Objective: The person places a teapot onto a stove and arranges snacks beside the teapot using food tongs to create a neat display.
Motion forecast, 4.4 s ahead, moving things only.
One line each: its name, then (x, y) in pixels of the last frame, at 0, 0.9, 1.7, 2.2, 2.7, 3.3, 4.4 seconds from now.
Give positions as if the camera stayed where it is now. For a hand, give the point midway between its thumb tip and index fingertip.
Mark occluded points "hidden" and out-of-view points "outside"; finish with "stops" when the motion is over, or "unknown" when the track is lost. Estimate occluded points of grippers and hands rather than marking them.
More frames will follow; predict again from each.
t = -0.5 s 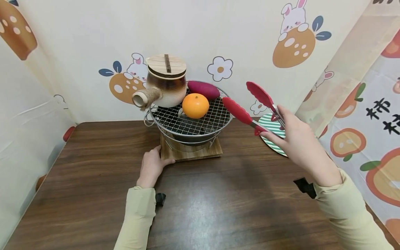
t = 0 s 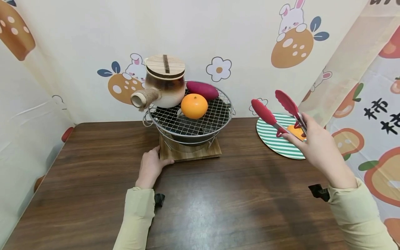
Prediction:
red-tipped metal food tongs: (288, 122) (306, 134) (320, 148) (318, 152) (309, 155) (309, 156) (302, 152)
right hand: (291, 126) (311, 136) (327, 152) (325, 159) (315, 161) (314, 160) (308, 158)

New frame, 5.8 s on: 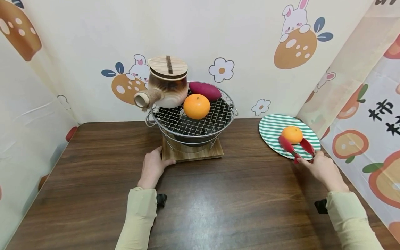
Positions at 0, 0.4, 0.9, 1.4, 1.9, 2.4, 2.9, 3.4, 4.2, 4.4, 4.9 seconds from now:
red-tipped metal food tongs: (304, 153) (301, 152) (300, 148) (298, 152) (295, 144) (285, 134) (275, 128) (262, 125) (251, 126) stops
orange tangerine: (292, 135) (289, 133) (287, 127) (285, 132) (281, 123) (268, 110) (255, 102) (239, 100) (226, 105) (225, 105) (226, 108)
right hand: (310, 160) (307, 158) (305, 152) (302, 158) (298, 151) (290, 138) (281, 132) (267, 129) (257, 130) stops

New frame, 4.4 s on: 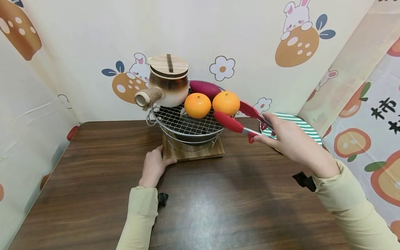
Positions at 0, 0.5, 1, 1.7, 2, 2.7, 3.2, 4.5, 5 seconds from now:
red-tipped metal food tongs: (252, 125) (251, 126) (251, 125) (270, 116) (280, 115) (284, 120) (274, 125) (252, 132) (249, 132)
right hand: (258, 128) (257, 130) (258, 128) (278, 119) (288, 117) (290, 120) (278, 126) (256, 132) (253, 132)

